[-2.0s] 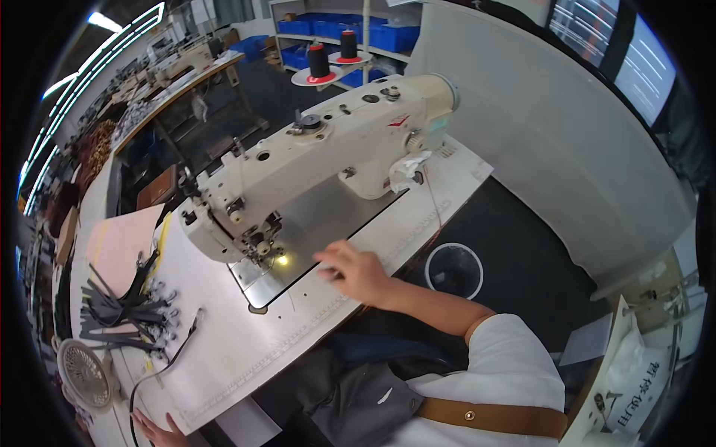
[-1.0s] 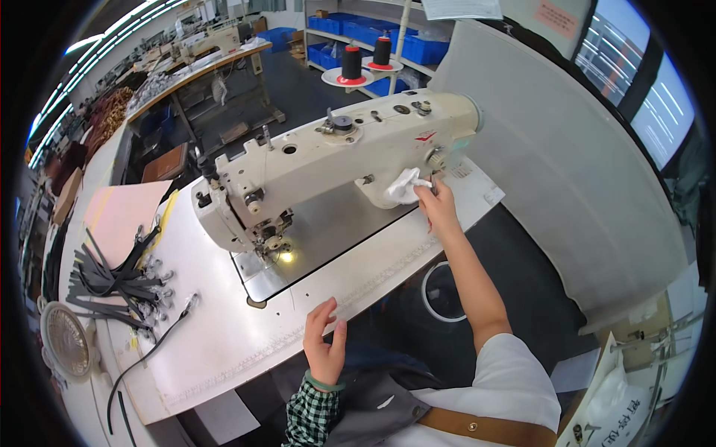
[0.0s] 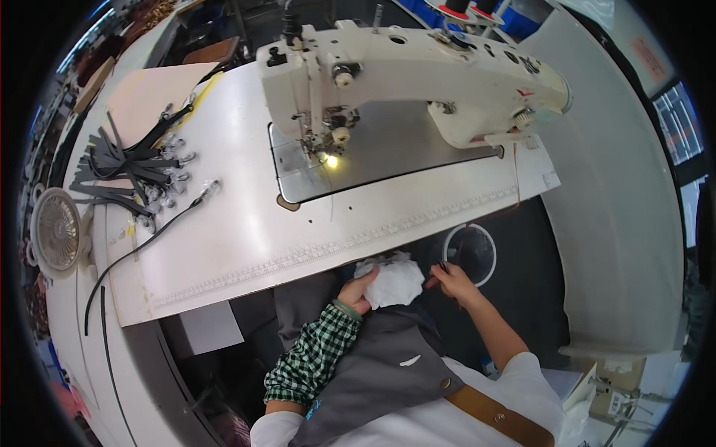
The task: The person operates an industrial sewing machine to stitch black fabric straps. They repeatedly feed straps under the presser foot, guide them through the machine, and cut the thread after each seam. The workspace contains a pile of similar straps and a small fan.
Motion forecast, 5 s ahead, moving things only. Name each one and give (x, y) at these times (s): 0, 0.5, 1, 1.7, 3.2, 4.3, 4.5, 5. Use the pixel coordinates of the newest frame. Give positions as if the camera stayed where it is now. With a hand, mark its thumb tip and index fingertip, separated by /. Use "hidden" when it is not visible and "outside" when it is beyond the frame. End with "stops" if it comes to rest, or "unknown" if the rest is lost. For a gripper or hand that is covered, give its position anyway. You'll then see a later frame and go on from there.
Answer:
white cloth: (392, 282) hidden hidden hidden (384, 285) (371, 271) (373, 268) (356, 265)
thread snips with red cord: (444, 265) hidden hidden hidden hidden (403, 257) (412, 264) (392, 241)
left hand: (377, 268)/(382, 262) (263, 250)/(266, 245) (266, 239)/(264, 243) (272, 244)/(267, 248) (376, 289)/(369, 275) (371, 278)/(366, 262) (369, 275)/(359, 250) (365, 263)/(358, 240)
right hand: (433, 266)/(432, 275) (439, 203)/(440, 199) (449, 199)/(449, 200) (450, 198)/(450, 197) (396, 289)/(385, 259) (385, 257)/(384, 253) (392, 262)/(383, 248) (382, 267)/(372, 250)

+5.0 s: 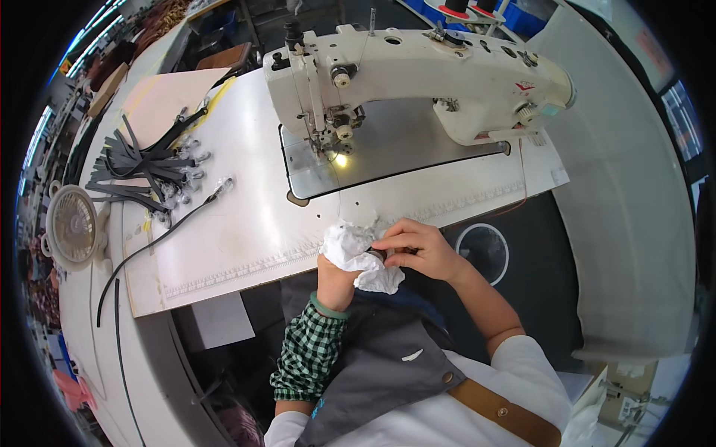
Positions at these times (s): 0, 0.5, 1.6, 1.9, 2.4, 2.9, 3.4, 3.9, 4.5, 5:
white cloth: (361, 258) (339, 216) (398, 243) (459, 163) (484, 138) (505, 129) stops
thread snips with red cord: (398, 237) (379, 214) (469, 183) (487, 177) (495, 163) (503, 113) (506, 37) (506, 57) hidden hidden
metal bobbin case: (377, 253) hidden (422, 162) stops
empty metal bobbin: hidden hidden hidden (375, 171) (375, 171) (408, 102) (447, 27) (456, 38) stops
bobbin of black thread: (453, 38) (453, 38) (453, 38) (453, 38) (453, 38) (450, 39) (463, 38) (480, 37) (503, 163) (473, 132)
left hand: (372, 258)/(365, 236) (344, 219)/(345, 213) (367, 249)/(389, 240) (394, 231)/(414, 211) (369, 212)/(375, 189) (402, 170)/(403, 151) (446, 38)/(440, 22) (451, 51)/(461, 32) (471, 152)/(500, 151) (462, 142)/(475, 132)
right hand: (388, 262)/(377, 244) (359, 223)/(358, 206) (407, 231)/(401, 217) (465, 163)/(462, 163) (503, 148)/(500, 147) (445, 57)/(446, 45) (481, 9)/(477, 12) (484, 42)/(471, 43) (510, 79)/(521, 97) (455, 38)/(457, 38)

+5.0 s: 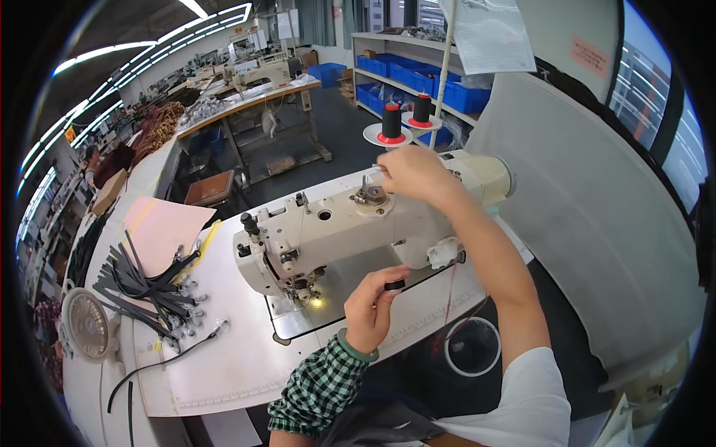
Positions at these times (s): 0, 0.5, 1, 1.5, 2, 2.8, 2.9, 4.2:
thread snips with red cord: hidden hidden hidden hidden hidden (408, 203) (408, 205) (436, 314)
bobbin of black thread: (394, 285) (391, 260) (388, 288) (381, 285) (362, 326) (360, 326) (358, 326) (419, 319)
left hand: (394, 289)/(401, 279) (391, 271)/(394, 257) (389, 293)/(392, 282) (384, 289)/(386, 277) (364, 329)/(369, 316) (364, 331)/(366, 315) (361, 331)/(363, 315) (391, 304)/(375, 289)
right hand: (382, 185)/(384, 182) (372, 184)/(373, 182) (367, 188)/(367, 184) (396, 180)/(396, 176) (377, 181)/(377, 175) (403, 208)/(412, 203) (400, 212)/(414, 204) (426, 316)/(421, 318)

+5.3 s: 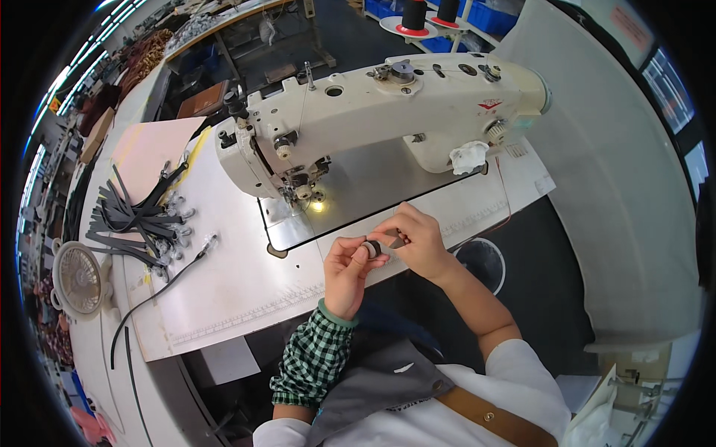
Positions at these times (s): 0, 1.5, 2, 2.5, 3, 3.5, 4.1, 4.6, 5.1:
thread snips with red cord: (398, 240) hidden hidden hidden (400, 225) (315, 282) (330, 270) hidden hidden
right hand: (379, 234)/(386, 229) (431, 228)/(432, 224) (436, 230)/(433, 228) (435, 227)/(435, 224) (402, 231)/(400, 217) (327, 286)/(312, 259) (324, 278)/(324, 250) (317, 207)/(326, 204) (311, 245)/(315, 237)

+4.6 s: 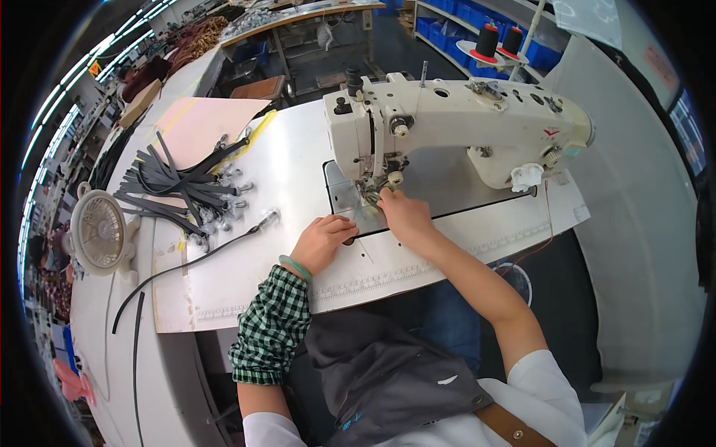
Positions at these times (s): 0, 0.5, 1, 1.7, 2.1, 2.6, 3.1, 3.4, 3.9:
thread snips with red cord: hidden hidden hidden (398, 319) (366, 246) (588, 175) hidden hidden hidden
black strap with metal clasp: (180, 267) (180, 267) (247, 314) (349, 279) (331, 268) (353, 258) (370, 257) stops
left hand: (336, 241)/(354, 230) (296, 233)/(301, 224) (381, 311)/(372, 294) (298, 225)/(285, 208) (315, 225)/(311, 203) (348, 228)/(349, 213) (360, 216)/(358, 200) (357, 218)/(361, 202) (351, 222)/(360, 204)
right hand: (381, 203)/(390, 202) (372, 239)/(376, 232) (392, 299)/(370, 286) (379, 326)/(371, 330) (370, 246)/(361, 235) (582, 158)/(584, 147) (596, 110)/(596, 116) (593, 108)/(595, 112) (585, 102)/(585, 110)

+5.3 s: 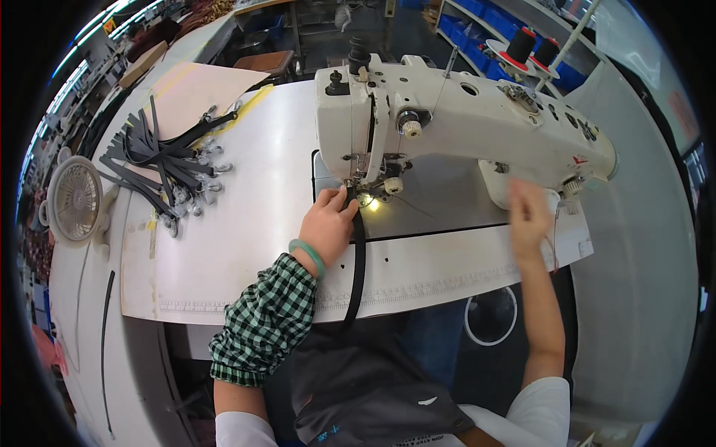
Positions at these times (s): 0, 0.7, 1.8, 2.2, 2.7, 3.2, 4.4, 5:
thread snips with red cord: hidden hidden (631, 170) hidden hidden hidden (601, 193) (435, 284)
right hand: (521, 193)/(522, 181) (394, 219)/(382, 207) (625, 153)/(621, 152) (614, 167)/(608, 170) (617, 149)/(620, 146) (611, 177)/(602, 173) (614, 170)/(607, 172) (438, 269)/(421, 248)

